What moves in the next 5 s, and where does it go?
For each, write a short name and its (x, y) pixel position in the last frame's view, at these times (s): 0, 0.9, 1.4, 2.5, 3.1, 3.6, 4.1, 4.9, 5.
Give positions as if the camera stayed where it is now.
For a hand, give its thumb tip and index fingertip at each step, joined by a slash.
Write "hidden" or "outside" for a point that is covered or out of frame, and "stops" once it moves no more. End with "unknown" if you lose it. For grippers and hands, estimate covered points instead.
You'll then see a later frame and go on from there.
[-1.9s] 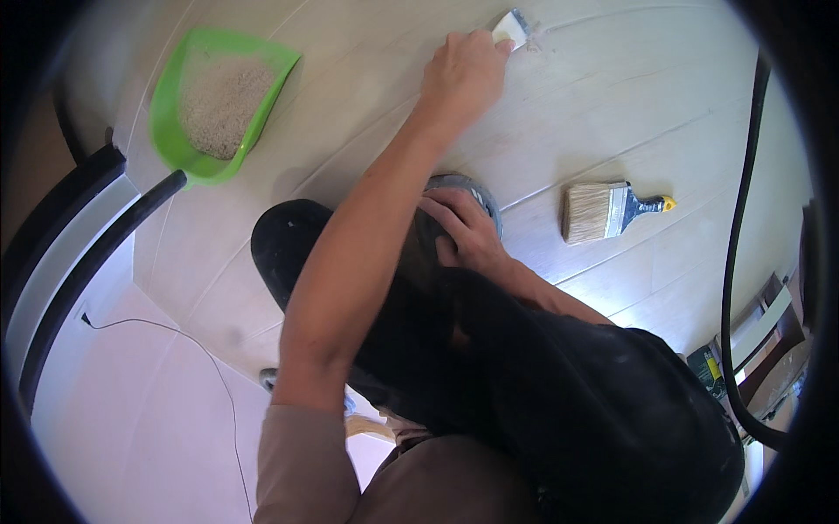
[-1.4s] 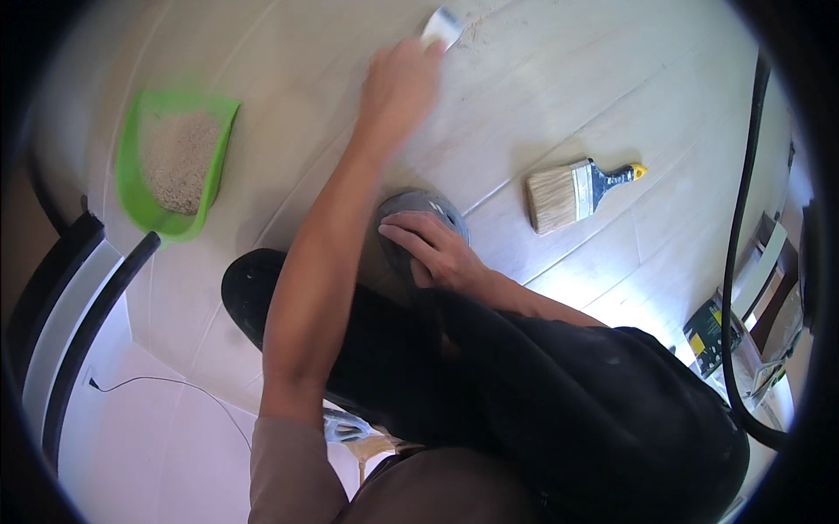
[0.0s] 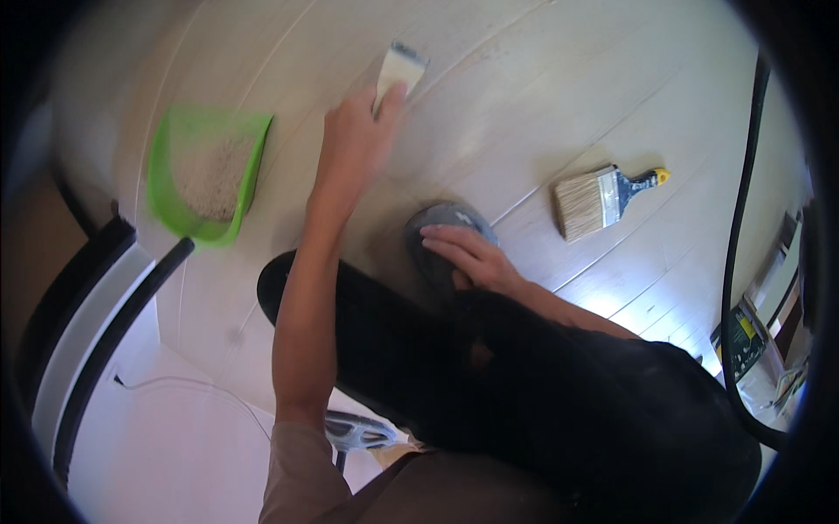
cream-handled scraper: (397, 75) (379, 122) (397, 112) (405, 100) (459, 47) (513, 2) outside (462, 13) (437, 16)
left hand: (409, 81)/(387, 109) (384, 136)/(368, 154) (400, 126)/(387, 145) (419, 103)/(404, 119) (472, 52)/(451, 68) (510, 18)/(490, 35) (547, 1)/(523, 15) (461, 18)/(441, 37) (445, 22)/(426, 40)
right hand: (461, 268)/(429, 241) (459, 264)/(424, 240) (460, 263)/(422, 240) (454, 266)/(419, 248) (455, 263)/(423, 247) (448, 281)/(421, 247) (459, 273)/(437, 236) (581, 206)/(590, 177) (596, 193)/(607, 165)

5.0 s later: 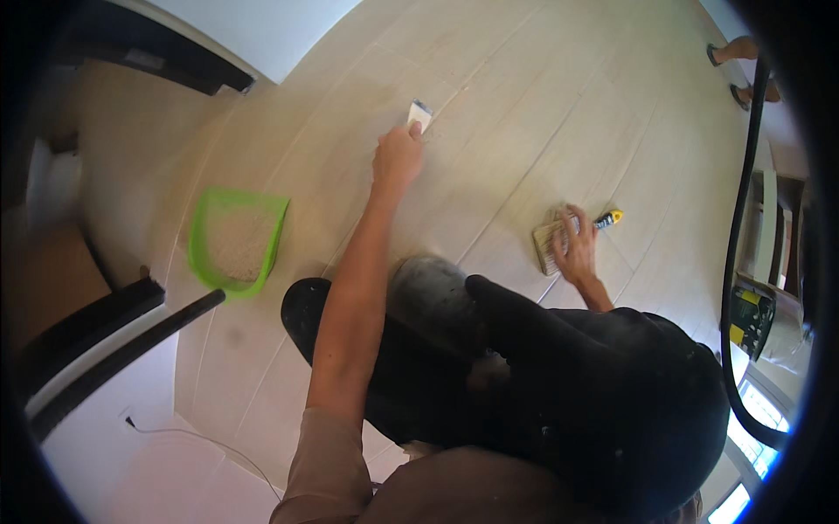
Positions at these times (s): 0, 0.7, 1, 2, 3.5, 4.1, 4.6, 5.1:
cream-handled scraper: (418, 119) (443, 111) (445, 106) (483, 54) (497, 28) (500, 16) outside outside
left hand: (424, 123)/(412, 139) (445, 113)/(429, 141) (447, 106)/(437, 136) (490, 57)/(477, 85) (507, 26)/(496, 47) (508, 14)/(497, 35) outside/(510, 6) outside/(492, 15)
right hand: (562, 233)/(564, 207) (558, 132)/(553, 102) (561, 64)/(559, 40) (553, 46)/(558, 29) (545, 42)/(551, 28) (530, 48)/(539, 34) (522, 48)/(530, 30) (526, 47)/(533, 32)

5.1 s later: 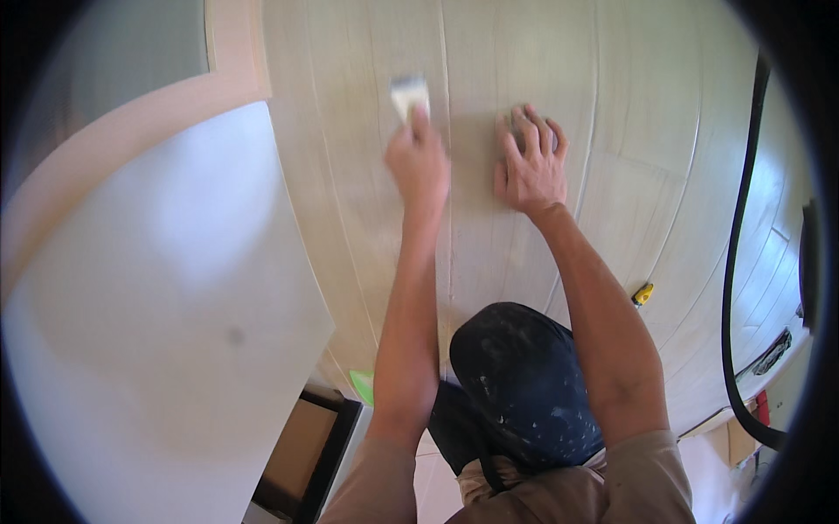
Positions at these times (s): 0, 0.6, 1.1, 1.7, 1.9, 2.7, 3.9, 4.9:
cream-handled scraper: (412, 101) (453, 297) (464, 259) (460, 249) (463, 241) (453, 162) (450, 76) outside
left hand: (419, 114)/(434, 148) (456, 304)/(466, 321) (469, 280)/(472, 299) (465, 255)/(468, 281) (469, 249)/(472, 277) (461, 158)/(461, 199) (461, 79)/(469, 123) outside/(459, 9)
right hand: (505, 159)/(500, 120) (541, 131)/(534, 94) (550, 139)/(544, 101) (540, 136)/(534, 98) (543, 136)/(538, 99) (525, 145)/(523, 105) (520, 156)/(516, 113) (519, 169)/(517, 125)

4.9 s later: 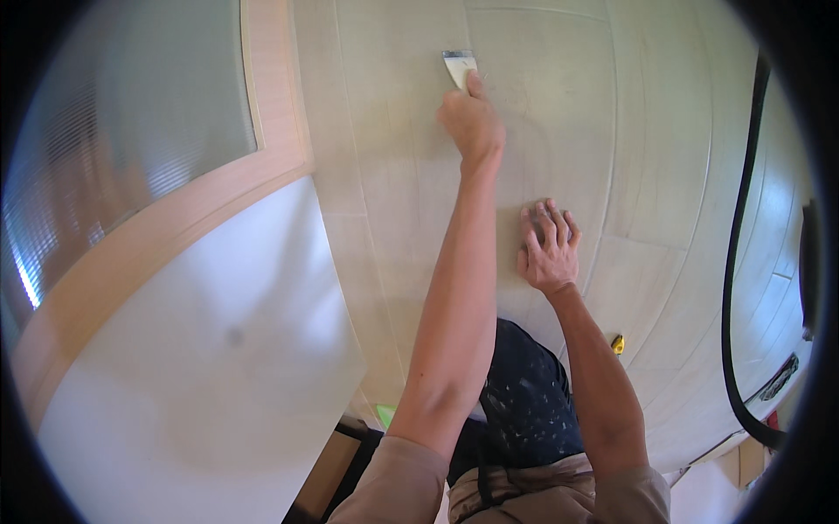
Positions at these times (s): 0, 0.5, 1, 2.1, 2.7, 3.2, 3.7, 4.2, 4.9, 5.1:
cream-handled scraper: (460, 71) (463, 74) (441, 23) (452, 87) (407, 254) (455, 375) (451, 408) (449, 446) (457, 460) (456, 456)
wide paintbrush with blue and yellow handle: (617, 346) (617, 346) (617, 346) (617, 346) (617, 346) (617, 346) (617, 346) (577, 382) (489, 386) (482, 415)
left hand: (470, 79)/(477, 111) (471, 66)/(471, 93) (450, 29)/(454, 57) (464, 85)/(472, 123) (420, 261)/(426, 273) (465, 381)/(460, 380) (463, 409)/(459, 405) (458, 444)/(456, 440) (462, 458)/(460, 455) (461, 455)/(460, 452)
right hand: (525, 246)/(524, 211) (524, 252)/(523, 217) (523, 246)/(520, 211) (521, 251)/(520, 217) (523, 240)/(522, 207) (540, 211)/(539, 185) (604, 306)/(618, 286) (565, 382)/(570, 366) (498, 389)/(487, 382) (492, 412)/(482, 407)

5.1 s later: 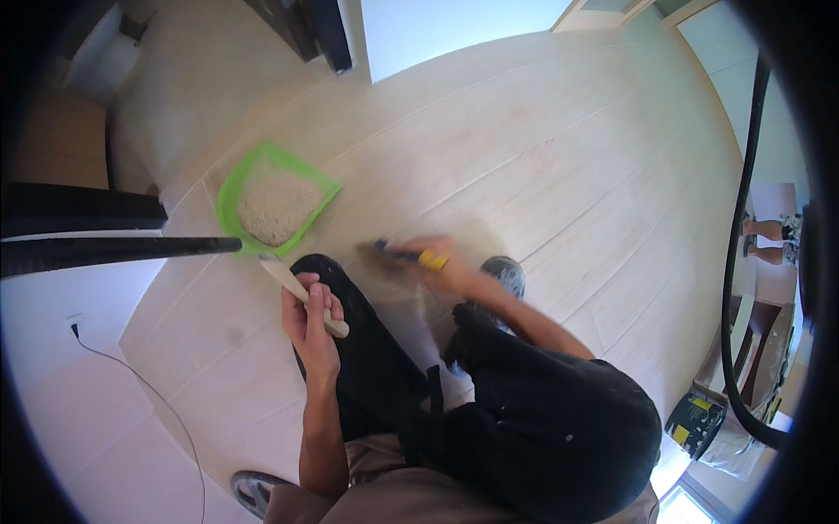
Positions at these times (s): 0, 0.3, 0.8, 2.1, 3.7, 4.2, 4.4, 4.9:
cream-handled scraper: (294, 287) (322, 272) (329, 257) (327, 253) (366, 205) (405, 178) (398, 161) (408, 179)
wide paintbrush with blue and yellow handle: (391, 252) (530, 157) (471, 191) (517, 153) (443, 104) (467, 127) (546, 124) (508, 210)
left hand: (310, 288)/(311, 281) (338, 272)/(339, 266) (345, 256)/(346, 249) (343, 252)/(343, 243) (380, 210)/(377, 206) (422, 179)/(418, 176) (414, 169)/(410, 164) (420, 173)/(416, 169)
right hand: (410, 257)/(401, 238) (532, 172)/(525, 155) (490, 193)/(479, 183) (533, 161)/(521, 151) (451, 113)/(455, 93) (472, 131)/(474, 115) (542, 131)/(545, 121) (532, 219)/(511, 204)

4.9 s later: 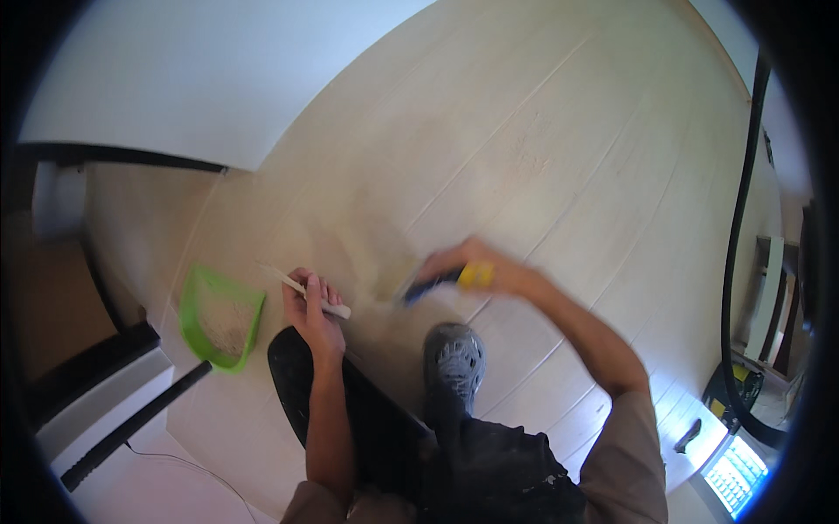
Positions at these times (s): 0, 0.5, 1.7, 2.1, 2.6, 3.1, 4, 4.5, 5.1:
cream-handled scraper: (302, 290) (289, 310) (294, 279) (287, 277) (287, 277) (335, 250) (384, 112) (386, 122) (381, 134)
wide paintbrush with blue and yellow handle: (422, 287) (435, 240) (549, 160) (567, 226) (613, 143) (599, 141) (499, 148) (572, 84) (587, 68)
left hand: (312, 277)/(308, 272) (289, 292)/(287, 286) (311, 274)/(308, 269) (302, 270)/(300, 265) (300, 270)/(297, 266) (345, 257)/(347, 257) (366, 128)/(369, 115) (371, 137)/(374, 120) (366, 147)/(369, 130)
right hand: (449, 296)/(422, 281) (471, 261)/(448, 227) (555, 165)/(564, 158) (581, 228)/(589, 212) (627, 145)/(635, 138) (590, 156)/(597, 133) (534, 169)/(503, 149) (592, 94)/(576, 78) (591, 72)/(589, 63)

